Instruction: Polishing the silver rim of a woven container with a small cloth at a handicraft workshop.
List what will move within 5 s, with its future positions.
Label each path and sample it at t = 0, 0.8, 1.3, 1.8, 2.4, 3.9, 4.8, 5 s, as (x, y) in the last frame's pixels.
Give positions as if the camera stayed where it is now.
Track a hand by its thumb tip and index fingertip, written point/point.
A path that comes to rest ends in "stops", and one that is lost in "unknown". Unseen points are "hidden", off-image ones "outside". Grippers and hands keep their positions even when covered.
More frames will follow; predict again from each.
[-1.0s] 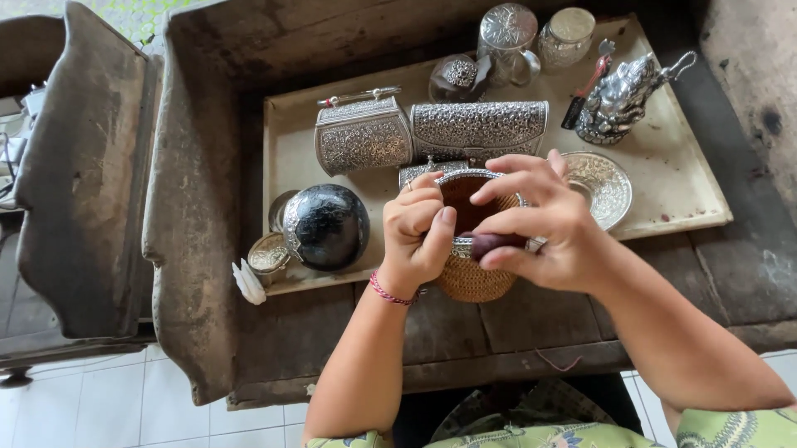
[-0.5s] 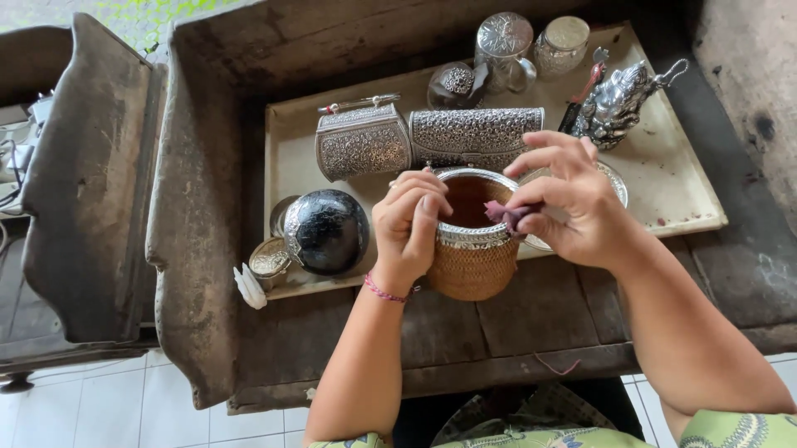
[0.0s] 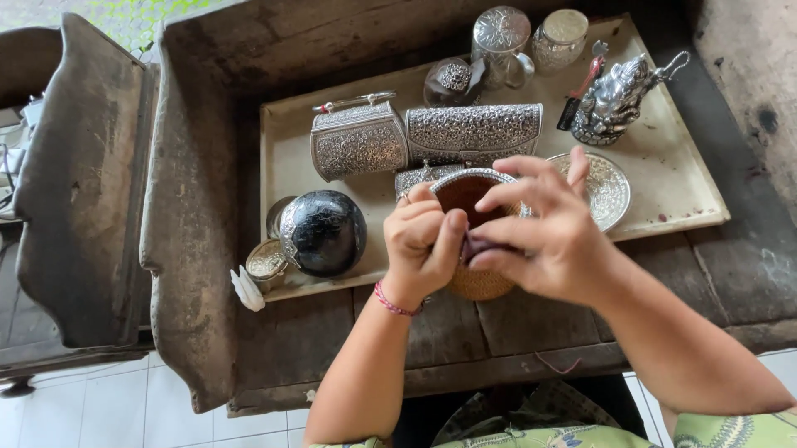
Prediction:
small maroon polishing cloth: (481, 248) (501, 228) (504, 217) (492, 229) (494, 235) (487, 252) (494, 231) (482, 242)
left hand: (456, 211)/(438, 251) (441, 199)/(420, 239) (432, 193)/(435, 227) (450, 204)/(432, 244) (445, 202)/(421, 243) (463, 217)/(445, 255) (444, 205)/(423, 244) (447, 208)/(421, 245)
right hand: (471, 261)/(480, 244) (501, 250)/(493, 228) (505, 233)/(498, 211) (493, 245)/(495, 226) (491, 257)/(488, 238) (467, 270)/(477, 248) (491, 255)/(487, 235) (489, 259)/(489, 243)

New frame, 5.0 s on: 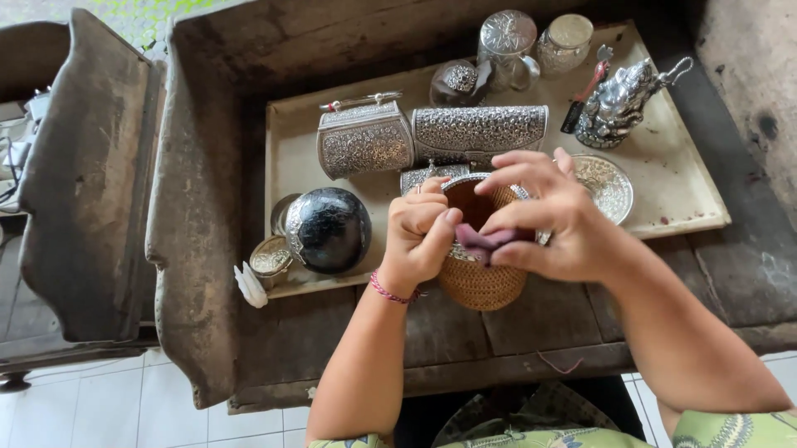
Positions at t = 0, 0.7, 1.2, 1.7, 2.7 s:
small maroon polishing cloth: (488, 240) (507, 186) (484, 219) (500, 189) (479, 251)
right hand: (494, 257)/(494, 242) (515, 205)/(505, 206) (494, 242)/(496, 211) (509, 193)/(519, 194) (478, 256)/(487, 244)

